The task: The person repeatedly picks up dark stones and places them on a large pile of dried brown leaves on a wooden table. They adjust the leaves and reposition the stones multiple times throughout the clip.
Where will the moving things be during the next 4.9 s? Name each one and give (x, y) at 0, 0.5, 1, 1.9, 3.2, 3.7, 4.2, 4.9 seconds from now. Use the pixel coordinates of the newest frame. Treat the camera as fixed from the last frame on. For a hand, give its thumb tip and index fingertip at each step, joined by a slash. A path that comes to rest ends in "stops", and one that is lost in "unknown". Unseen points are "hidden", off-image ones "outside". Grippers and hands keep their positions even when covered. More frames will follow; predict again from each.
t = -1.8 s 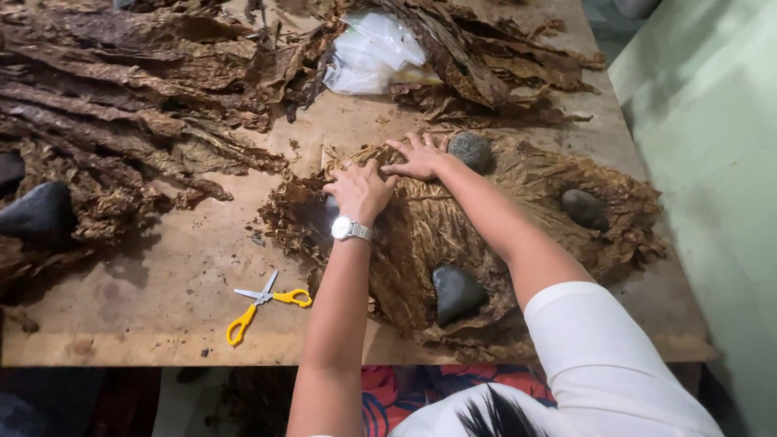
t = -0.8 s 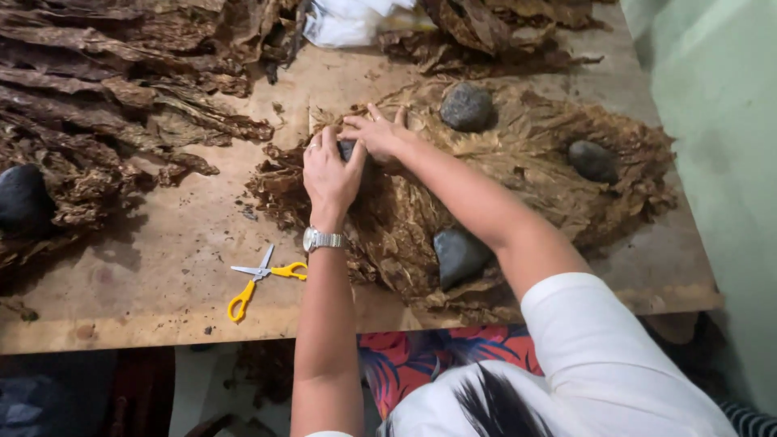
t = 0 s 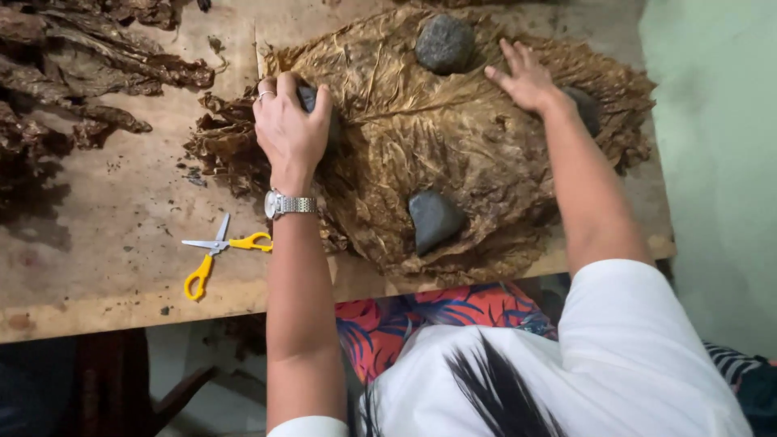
large blocky dark stone: (303, 112) (308, 102) (311, 126) stops
long dried brown tobacco leaf: hidden hidden hidden hidden hidden hidden outside (504, 105)
left hand: (324, 84)/(298, 80) (320, 80)/(288, 70) (440, 197)/(416, 141) (401, 261)/(361, 190) (393, 259)/(358, 191) (394, 261)/(359, 193) (396, 258)/(358, 193) (404, 258)/(365, 195)
right hand: (488, 70)/(502, 40) (444, 163)/(454, 118) (450, 173)/(467, 129) (325, 78)/(312, 58) unknown

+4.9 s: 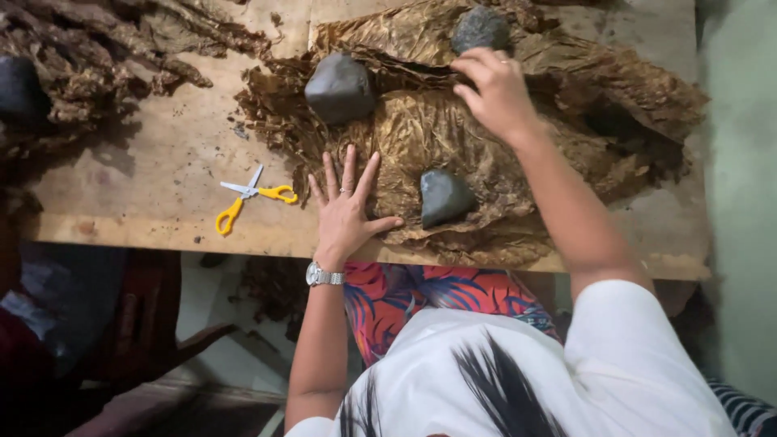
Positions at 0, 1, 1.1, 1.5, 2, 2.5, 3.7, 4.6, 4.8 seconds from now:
long dried brown tobacco leaf: (516, 87) (428, 147) (432, 152) (499, 144) (456, 152) (441, 152) (440, 143) (444, 130) (451, 115)
left hand: (403, 225)/(373, 159) (332, 167)/(333, 168) (331, 167)/(337, 167) (351, 163)/(370, 168) (375, 175)/(362, 161) (374, 175)/(360, 168) (401, 184)/(338, 158) (362, 165)/(344, 132) (377, 171)/(370, 137)
right hand: (451, 87)/(449, 70) (461, 152)/(454, 134) (464, 156)/(461, 134) (503, 120)/(498, 117) (458, 133)/(441, 124) (465, 152)/(456, 135) (379, 120)/(394, 135) (408, 98)/(407, 93) (413, 67)/(415, 62)

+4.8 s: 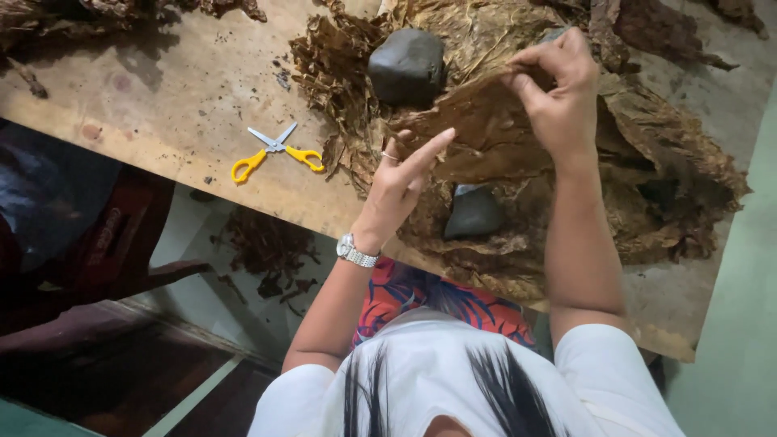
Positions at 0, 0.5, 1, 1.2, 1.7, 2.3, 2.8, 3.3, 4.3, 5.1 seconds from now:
large blocky dark stone: (407, 67) (407, 67) (399, 68) (441, 35) (509, 135) (487, 68) (405, 58) (408, 53) (409, 61) (409, 61)
long dried brown tobacco leaf: (528, 131) (537, 146) (547, 138) (537, 132) (533, 163) (518, 124) (524, 98) (552, 111) (553, 83) (542, 94)
left hand: (429, 162)/(441, 126) (431, 146)/(415, 107) (438, 154)/(412, 110) (439, 155)/(415, 107) (448, 154)/(454, 106) (420, 120)/(429, 94) (376, 95)/(377, 80) (380, 101)/(375, 77) (468, 145)/(491, 128) (467, 162)/(489, 143)
right hand: (505, 67)/(510, 62) (419, 81)/(422, 22) (377, 82)/(384, 38) (441, 29)/outside (533, 153)/(479, 67) (447, 96)/(464, 13) (378, 90)/(377, 21) (396, 93)/(402, 7) (600, 32)/(615, 56) (601, 43)/(612, 34)

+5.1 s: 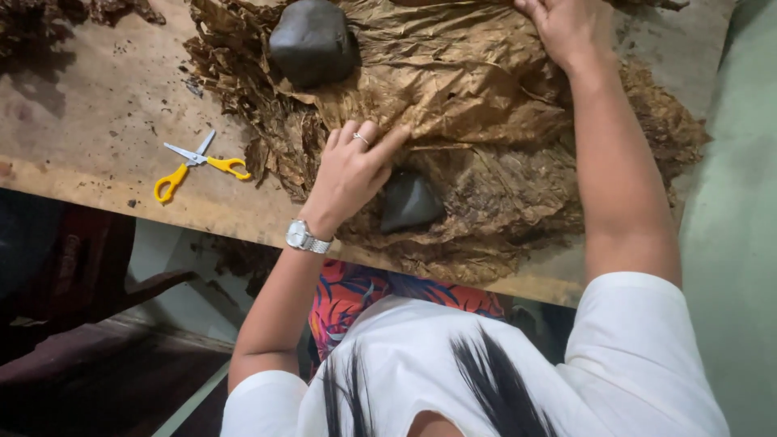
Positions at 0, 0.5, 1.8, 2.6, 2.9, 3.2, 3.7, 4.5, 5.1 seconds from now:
triangular dark stone: (409, 202) (409, 202) (409, 202) (403, 204) (404, 206) (401, 210) (440, 165) (420, 184) (420, 184)
long dried brown tobacco leaf: (461, 73) (461, 87) (470, 113) (468, 124) (463, 126) (454, 126) (455, 121) (480, 135) (467, 112)
left hand: (388, 159)/(404, 137) (402, 158)/(402, 158) (392, 184)/(394, 178) (393, 168)/(395, 163) (389, 169)/(394, 162) (386, 171)/(393, 166) (385, 193)/(395, 188) (398, 255)/(387, 177) (413, 243)/(405, 187)

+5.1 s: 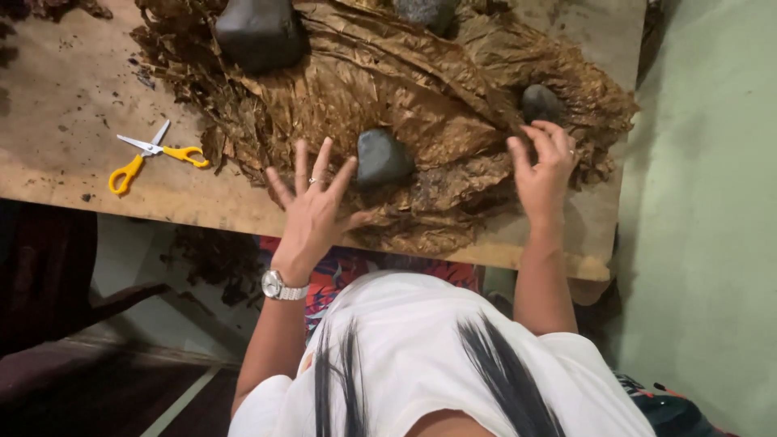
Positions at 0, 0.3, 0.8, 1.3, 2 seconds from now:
round speckled gray stone: (425, 10) (425, 10) (425, 10) (425, 10) outside
long dried brown tobacco leaf: (419, 91) (437, 90) (432, 87) (444, 88) (423, 82)
left hand: (374, 213)/(362, 159) (440, 169)/(451, 145) (443, 164)/(463, 142) (383, 18)/(379, 3) outside
right hand: (516, 137)/(525, 129) (557, 91)/(556, 106) (560, 68)/(575, 100) (529, 65)/(542, 47) outside

